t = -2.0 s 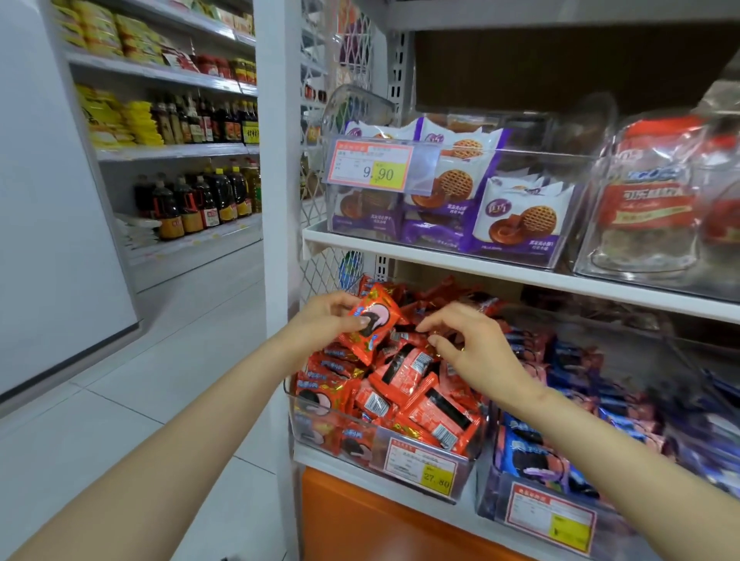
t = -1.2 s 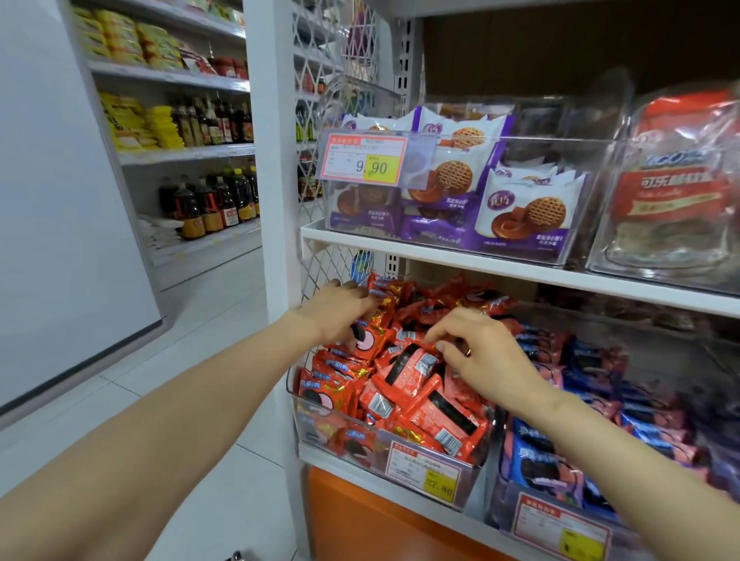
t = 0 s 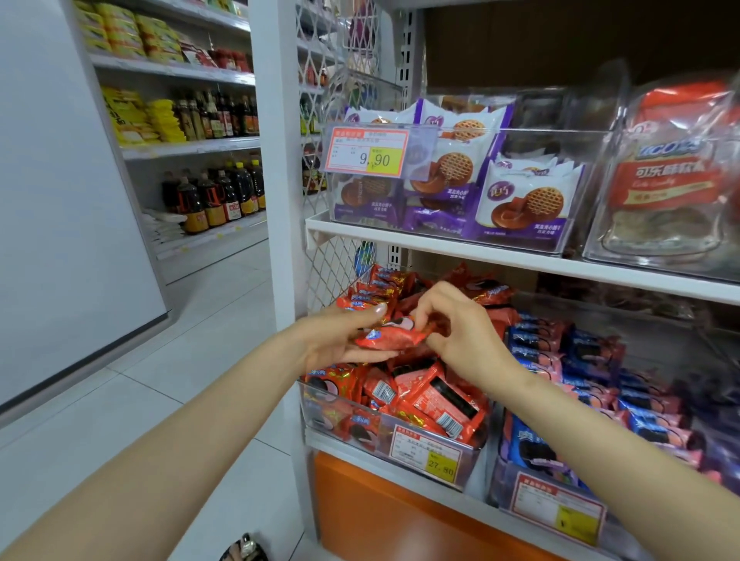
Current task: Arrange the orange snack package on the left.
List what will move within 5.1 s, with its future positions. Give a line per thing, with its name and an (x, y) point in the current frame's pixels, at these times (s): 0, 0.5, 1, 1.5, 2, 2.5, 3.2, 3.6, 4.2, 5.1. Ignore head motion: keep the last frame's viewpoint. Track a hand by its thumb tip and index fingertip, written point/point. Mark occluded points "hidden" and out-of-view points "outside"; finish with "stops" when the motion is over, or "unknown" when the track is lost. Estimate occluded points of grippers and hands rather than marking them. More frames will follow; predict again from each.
orange cookie packet: (391, 337) (391, 329) (398, 318) (343, 335) (360, 329) (367, 348) (356, 341) (356, 341) hidden hidden
orange cookie packet: (446, 404) (446, 404) (446, 404) (446, 404) (446, 404) (446, 404) (439, 403) (442, 403) (449, 385) (432, 335)
left hand: (392, 315)/(395, 329) (391, 325)/(390, 307) (378, 322)/(368, 309) (310, 356)/(305, 354) (344, 350)/(359, 334) (354, 349)/(355, 315) (333, 328)/(346, 307) (356, 335)/(367, 297) (389, 324)/(387, 324) (434, 343)/(429, 326)
right hand: (427, 338)/(417, 328) (405, 336)/(408, 304) (407, 323)/(411, 318) (345, 333)/(368, 321) (385, 323)/(396, 314) (429, 389)/(434, 356) (428, 394)/(433, 355) (430, 396)/(433, 358) (456, 388)/(462, 360) (440, 342)/(439, 319)

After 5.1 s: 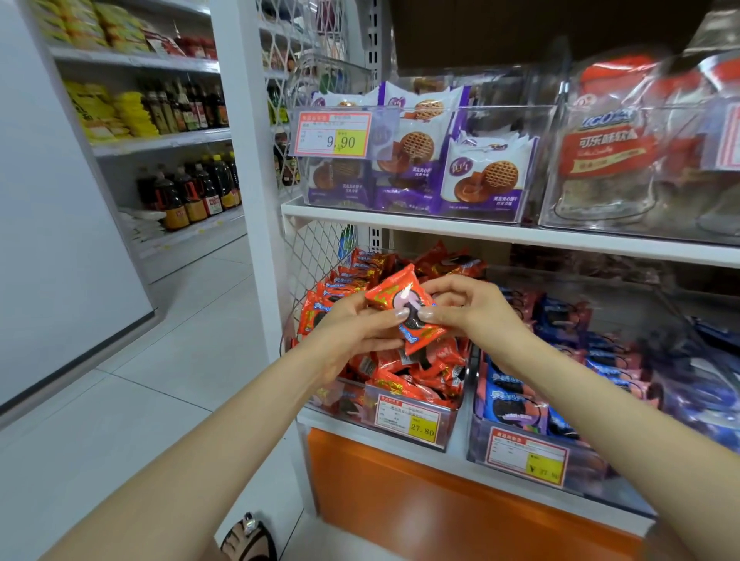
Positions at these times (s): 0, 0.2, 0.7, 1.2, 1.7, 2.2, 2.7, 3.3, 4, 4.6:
orange cookie packet: (407, 308) (377, 289) (328, 324) (320, 330) (323, 332) (323, 332) (323, 332) hidden hidden hidden
orange cookie packet: hidden hidden hidden (463, 285) (463, 285) (447, 271) (408, 297) (335, 308) (326, 324) hidden
left hand: (410, 315)/(405, 301) (373, 293)/(368, 279) (331, 322)/(339, 305) (321, 310)/(339, 302) (388, 291)/(383, 283) (447, 264)/(441, 252) (401, 284)/(400, 273) (325, 315)/(312, 301) (345, 268)/(323, 258) (334, 309)/(326, 303)
right hand: (415, 314)/(414, 293) (431, 300)/(421, 292) (441, 309)/(429, 304) (442, 324)/(436, 313) (490, 280)/(486, 273) (468, 273)/(465, 249) (407, 300)/(416, 270) (392, 333)/(382, 311) (383, 353)/(378, 313) (364, 263)/(377, 242)

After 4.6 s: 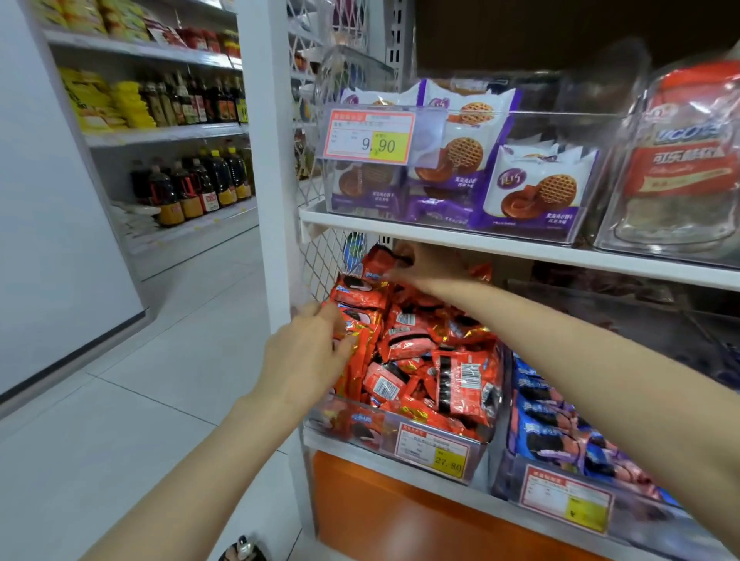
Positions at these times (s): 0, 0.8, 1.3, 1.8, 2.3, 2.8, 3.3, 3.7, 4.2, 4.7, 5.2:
orange cookie packet: (407, 340) (402, 344) (389, 322) (339, 313) (327, 310) (317, 311) (355, 300) hidden hidden hidden hidden
orange cookie packet: (384, 383) (384, 383) (384, 383) (384, 383) (378, 381) (401, 336) (388, 329) (315, 317) (303, 321) (305, 324) (317, 323)
left hand: (354, 327)/(344, 319) (359, 333)/(355, 328) (390, 326)/(377, 299) (351, 306)/(326, 304) (345, 304)/(319, 300) (339, 302)/(315, 295) (401, 320)/(373, 303) (334, 315)/(302, 296) (323, 320)/(289, 297) (327, 321)/(293, 299) (338, 321)/(304, 301)
right hand: (381, 274)/(394, 252) (405, 359)/(401, 325) (419, 335)/(408, 305) (434, 384)/(429, 355) (379, 386)/(391, 365) (414, 347)/(416, 321) (408, 337)/(406, 308) (397, 360)/(412, 338) (399, 356)/(416, 327) (402, 361)/(414, 340) (396, 359)/(405, 329)

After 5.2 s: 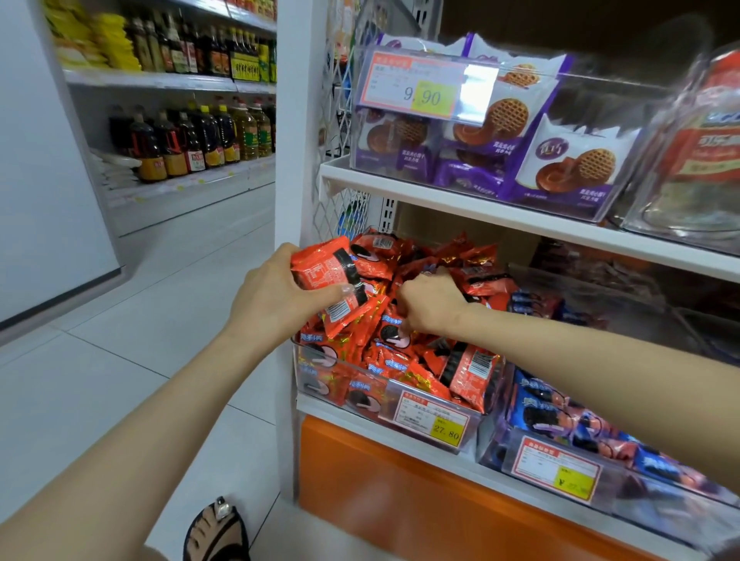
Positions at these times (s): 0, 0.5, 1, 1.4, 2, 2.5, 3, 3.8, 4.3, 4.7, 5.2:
orange cookie packet: hidden hidden (389, 290) (359, 276) (325, 284) (320, 282) (339, 288) (395, 297) (403, 356) (399, 360) (414, 327)
orange cookie packet: (333, 283) (381, 294) (420, 301) (431, 311) (422, 304) (389, 328) (391, 339) hidden hidden hidden hidden
orange cookie packet: (405, 369) (405, 369) (405, 369) (405, 369) (405, 369) (405, 369) (405, 369) (428, 364) (511, 310) (495, 316) (491, 294)
left hand: (352, 284)/(318, 261) (396, 289)/(376, 278) (411, 307)/(386, 273) (363, 273)/(347, 261) (330, 265)/(319, 264) (325, 263)/(313, 260) (340, 279)/(326, 267) (389, 293)/(386, 273) (398, 352)/(401, 330) (396, 349)/(394, 325) (406, 326)/(406, 290)
right hand: (396, 332)/(407, 303) (394, 310)/(388, 281) (435, 254)/(408, 286) (435, 309)/(416, 286) (423, 301)/(414, 267) (396, 340)/(410, 315) (395, 340)/(405, 316) (438, 357)/(433, 353) (535, 310)/(541, 306) (516, 312)/(525, 308) (516, 292)/(518, 289)

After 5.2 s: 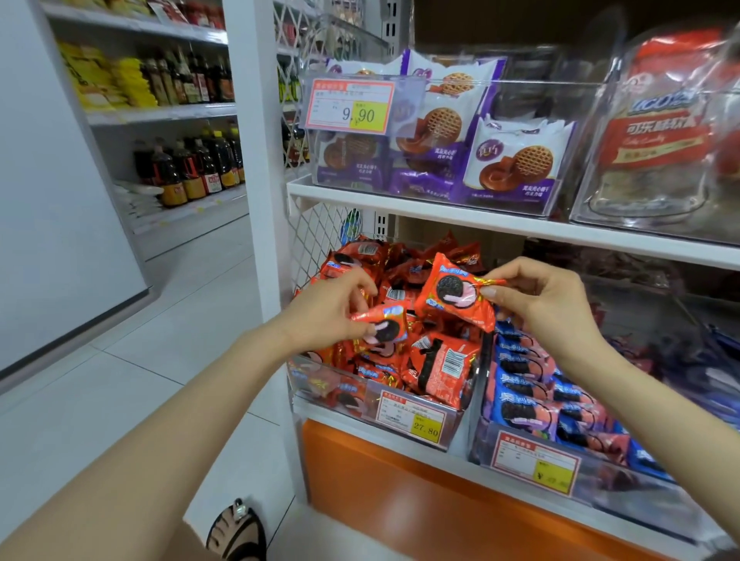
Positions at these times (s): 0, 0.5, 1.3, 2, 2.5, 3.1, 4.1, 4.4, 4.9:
orange cookie packet: (383, 329) (393, 315) (385, 349) (380, 358) (367, 369) stops
orange cookie packet: (456, 293) (444, 307) (467, 297) (447, 304) (391, 320) (370, 345) (377, 346) stops
left hand: (381, 328)/(379, 294) (389, 325)/(393, 285) (383, 352)/(391, 328) (380, 360)/(381, 332) (332, 304)/(337, 293) (308, 322)/(321, 298) (308, 311)/(335, 292) (333, 323)/(343, 293) (374, 357)/(378, 298)
right hand: (481, 289)/(480, 286) (464, 301)/(464, 296) (492, 295)/(492, 290) (469, 300)/(469, 296) (415, 313)/(412, 313) (368, 367)/(380, 366) (386, 335)/(376, 325) (433, 342)/(439, 325) (429, 377)/(438, 343)

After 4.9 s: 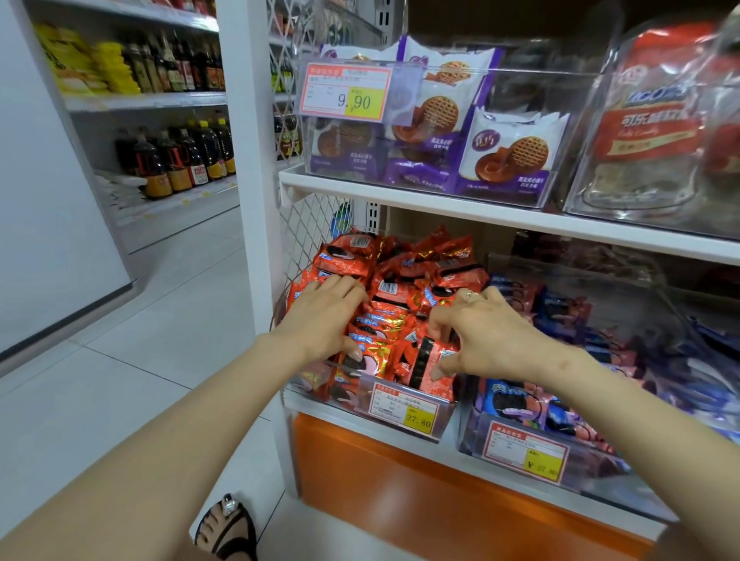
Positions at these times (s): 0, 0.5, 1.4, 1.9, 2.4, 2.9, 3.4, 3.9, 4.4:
orange cookie packet: (432, 364) (439, 296) (326, 324) (324, 325) (335, 321) (338, 321) (342, 318) (355, 315) (336, 302)
orange cookie packet: hidden hidden hidden hidden hidden (397, 249) (405, 230) (414, 291) (424, 374)
left hand: (367, 349)/(371, 290) (373, 295)/(362, 282) (322, 293)/(308, 296) (317, 292)/(303, 298) (328, 291)/(313, 296) (334, 290)/(319, 293) (336, 290)/(319, 294) (344, 292)/(331, 289) (327, 279)/(315, 276)
right hand: (422, 369)/(432, 335) (439, 304)/(445, 272) (398, 267)/(397, 252) (398, 266)/(397, 264) (385, 284)/(384, 258) (402, 261)/(396, 248) (393, 235)/(403, 222) (408, 288)/(412, 273) (395, 327)/(398, 314)

